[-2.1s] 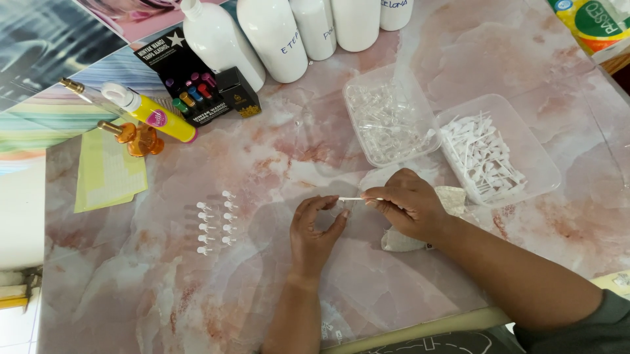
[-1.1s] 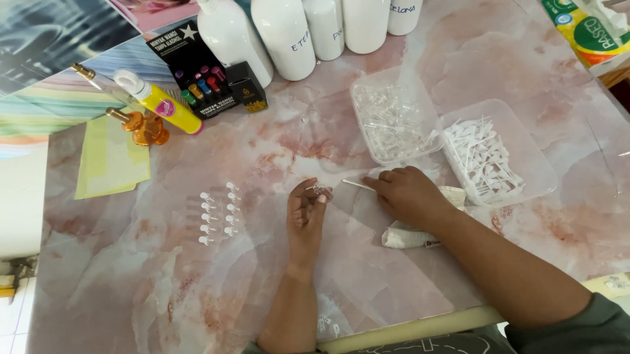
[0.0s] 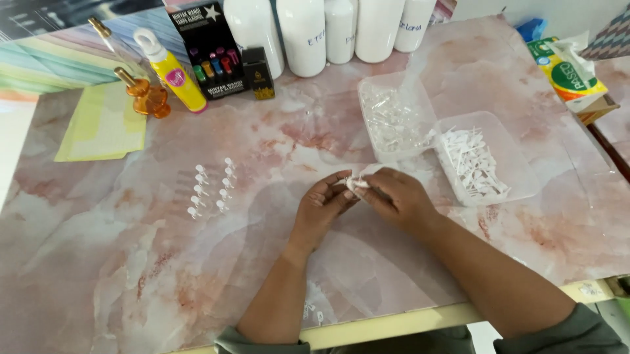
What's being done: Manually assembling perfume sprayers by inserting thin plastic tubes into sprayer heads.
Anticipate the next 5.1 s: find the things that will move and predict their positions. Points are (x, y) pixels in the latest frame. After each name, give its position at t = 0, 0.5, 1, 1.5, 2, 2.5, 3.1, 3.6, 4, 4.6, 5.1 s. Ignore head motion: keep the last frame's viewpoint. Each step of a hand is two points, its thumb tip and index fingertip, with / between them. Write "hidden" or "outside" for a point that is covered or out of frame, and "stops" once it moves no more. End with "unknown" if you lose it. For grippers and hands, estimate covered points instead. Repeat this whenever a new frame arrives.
off-white cloth: (358, 186) (359, 180) (358, 176) (357, 179) (364, 175) (362, 175) (365, 185) (365, 176) (376, 184) (388, 207) (387, 212)
small clear vial: (345, 186) (346, 181) (344, 182) (340, 186) (347, 181) (347, 187) (354, 190) (355, 186) stops
left hand: (353, 192)/(349, 171) (355, 192)/(348, 169) (356, 194)/(347, 172) (353, 193)/(347, 175) (354, 188)/(342, 162) (362, 197)/(340, 162) (358, 201)/(326, 153) (363, 202)/(317, 157) (369, 203)/(342, 166) (359, 194)/(327, 161) (361, 197)/(334, 163)
right hand: (356, 191)/(358, 177) (359, 182)/(358, 173) (359, 182)/(356, 174) (355, 188)/(352, 179) (359, 179)/(375, 193) (357, 181)/(361, 190) (366, 191)/(364, 192) (363, 182)/(368, 182) (363, 187)/(380, 192) (366, 176)/(358, 196) (364, 179)/(358, 198)

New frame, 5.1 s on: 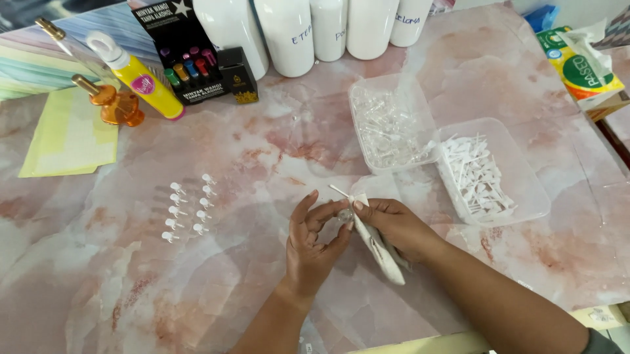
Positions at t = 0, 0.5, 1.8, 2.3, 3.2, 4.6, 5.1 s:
off-white cloth: (378, 244) (369, 214) (356, 230) (355, 213) (355, 205) (360, 219) (362, 241)
small clear vial: (345, 216) (344, 219) (342, 212) (327, 204) (342, 215) (346, 219) (342, 233)
left hand: (349, 227)/(317, 194) (348, 228)/(315, 199) (345, 217)/(308, 181) (337, 216)/(289, 179) (349, 227)/(304, 183) (351, 225)/(330, 199) (365, 239)/(335, 225)
right hand: (353, 202)/(347, 222) (364, 192)/(357, 185) (344, 206)/(338, 216) (359, 192)/(352, 199) (364, 212)/(360, 210) (353, 214)/(350, 210) (353, 217)/(355, 232)

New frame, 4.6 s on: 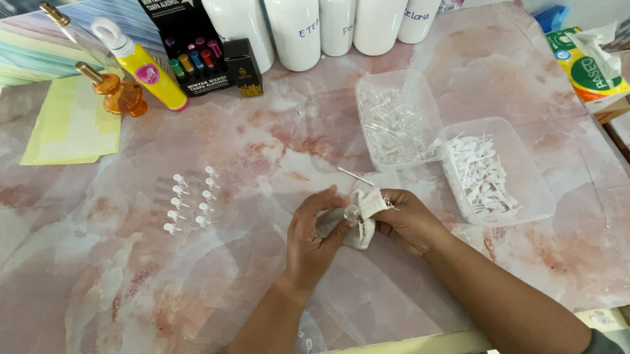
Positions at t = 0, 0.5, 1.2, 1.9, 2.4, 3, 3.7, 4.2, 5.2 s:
off-white cloth: (364, 214) (366, 236) (363, 220) (364, 206) (354, 201) (361, 192) (357, 196) (363, 206) (365, 211)
small clear vial: (351, 213) (346, 228) (344, 206) (335, 202) (335, 196) (346, 205) (340, 209) (337, 201) (348, 213)
left hand: (355, 219)/(336, 193) (369, 234)/(339, 220) (347, 214)/(342, 183) (340, 210)/(332, 193) (335, 207)/(326, 179) (353, 218)/(339, 178) (359, 218)/(306, 175) (343, 213)/(288, 173) (350, 223)/(303, 182)
right hand: (357, 209)/(354, 205) (357, 212)/(359, 228) (351, 213)/(357, 212) (357, 215)/(355, 205) (357, 204)/(358, 218) (361, 208)/(361, 187) (352, 212)/(353, 187) (363, 198)/(365, 185) (357, 210)/(362, 197)

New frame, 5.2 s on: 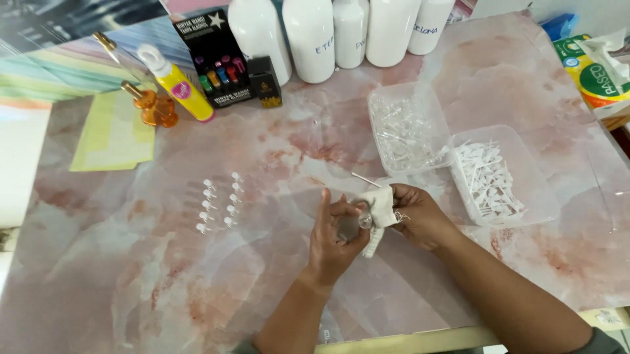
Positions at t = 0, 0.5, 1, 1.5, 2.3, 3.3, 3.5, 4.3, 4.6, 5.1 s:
off-white cloth: (379, 213) (405, 219) (422, 209) stops
small clear vial: (363, 215) (337, 201) (352, 199) (347, 194) hidden hidden hidden (352, 200) (345, 199) (345, 199)
white cap with thin stem: hidden hidden hidden hidden hidden (504, 172) (403, 183) (350, 189) (352, 194) (354, 199)
left hand: (365, 224)/(323, 187) (340, 213)/(323, 174) (352, 213)/(324, 170) (345, 208)/(320, 167) (466, 179)/(468, 162) (487, 189)/(470, 153) (381, 205)/(342, 165) (355, 207)/(347, 183) (352, 207)/(345, 192) (348, 203)/(346, 190)
right hand: (371, 212)/(376, 201) (410, 203)/(411, 198) (362, 213)/(355, 193) (361, 210)/(352, 187) (502, 180)/(494, 170) (498, 176)/(500, 164) (395, 185)/(398, 173) (360, 196)/(355, 188) (361, 199)/(357, 192) (358, 205)/(359, 197)

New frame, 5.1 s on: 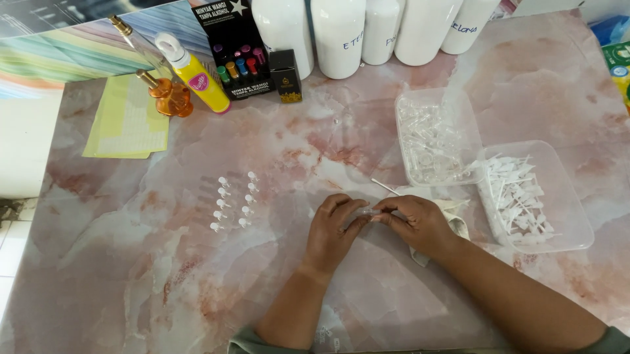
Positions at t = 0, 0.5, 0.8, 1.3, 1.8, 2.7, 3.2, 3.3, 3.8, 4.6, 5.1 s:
small clear vial: (366, 211) (364, 213) (367, 204) (365, 205) (356, 205) (269, 176) stops
white cap with thin stem: (375, 211) (372, 212) (376, 203) (367, 201) (356, 200) (266, 171) (266, 173) (267, 172) stops
left hand: (367, 213)/(366, 200) (370, 214)/(365, 203) (370, 212)/(359, 197) (368, 208)/(361, 195) (358, 209)/(354, 192) (297, 192)/(259, 182) (301, 187)/(259, 183) (306, 189)/(259, 185) (427, 285)/(379, 203) (411, 243)/(399, 206) (461, 132)/(441, 111)
right hand: (377, 215)/(378, 207) (374, 209)/(376, 209) (368, 217)/(369, 197) (368, 215)/(368, 196) (360, 207)/(359, 192) (270, 182)/(269, 168) (269, 183)/(266, 167) (272, 183)/(267, 164) (381, 226)/(373, 191) (393, 233)/(388, 209) (454, 140)/(451, 114)

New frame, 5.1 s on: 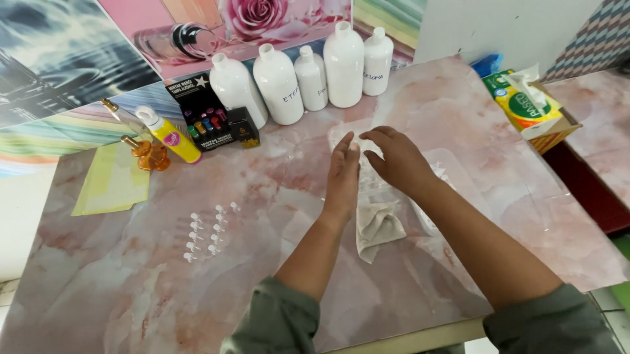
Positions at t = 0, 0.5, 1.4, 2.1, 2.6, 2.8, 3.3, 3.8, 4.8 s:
white cotton swab: (332, 204) (332, 204) (332, 204) (332, 204) (337, 206) (335, 207) (332, 227) (334, 226) (339, 234)
small clear vial: hidden hidden (322, 223) (323, 228) (317, 227) (311, 231) (310, 232) (312, 229) (328, 236)
left hand: (355, 145)/(349, 135) (356, 142)/(356, 138) (331, 231)/(320, 211) (329, 232)/(325, 221) (325, 229)/(321, 217) (319, 232)/(314, 217) (319, 233)/(313, 222) (318, 233)/(315, 221) (331, 243)/(327, 228)
right hand: (369, 155)/(363, 137) (372, 160)/(368, 153) (330, 219)/(328, 218) (360, 218)/(355, 213) (352, 214)/(350, 208) (349, 213)/(349, 206) (349, 226)/(348, 222) (350, 228)/(351, 223) (345, 235)/(343, 227)

